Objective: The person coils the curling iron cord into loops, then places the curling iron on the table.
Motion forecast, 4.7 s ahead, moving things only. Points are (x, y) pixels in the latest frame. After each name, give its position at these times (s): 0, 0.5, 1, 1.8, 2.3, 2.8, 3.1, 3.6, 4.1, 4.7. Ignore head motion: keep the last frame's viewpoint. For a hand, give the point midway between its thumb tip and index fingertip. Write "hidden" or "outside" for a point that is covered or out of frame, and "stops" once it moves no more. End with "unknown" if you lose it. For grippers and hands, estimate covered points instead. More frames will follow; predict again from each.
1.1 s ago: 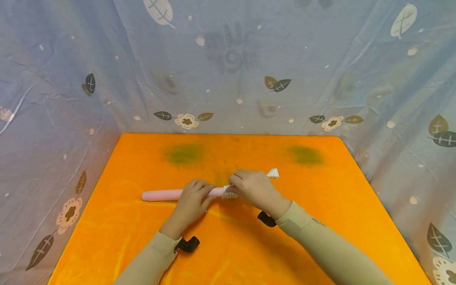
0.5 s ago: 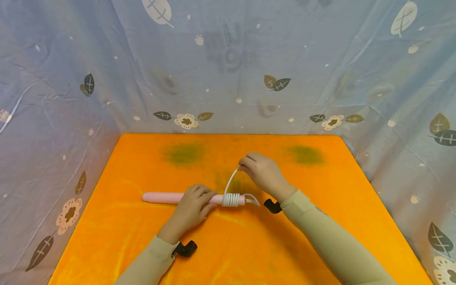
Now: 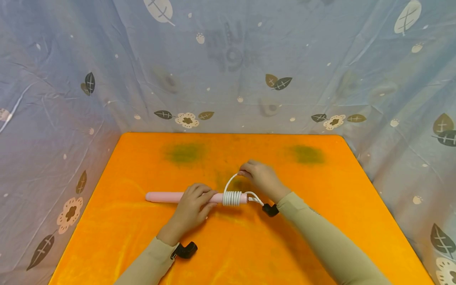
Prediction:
pink curling iron: (197, 198) (194, 190) (190, 189) (190, 195) (195, 200) (201, 200) (203, 199) (204, 197) (202, 188) (200, 180)
white curling iron cord: (232, 196) (228, 188) (224, 180) (228, 189) (231, 200) (235, 202) (237, 201) (235, 200) (234, 187) (232, 175)
left hand: (218, 199) (214, 189) (211, 185) (215, 194) (219, 200) (223, 202) (225, 203) (223, 201) (220, 189) (222, 177)

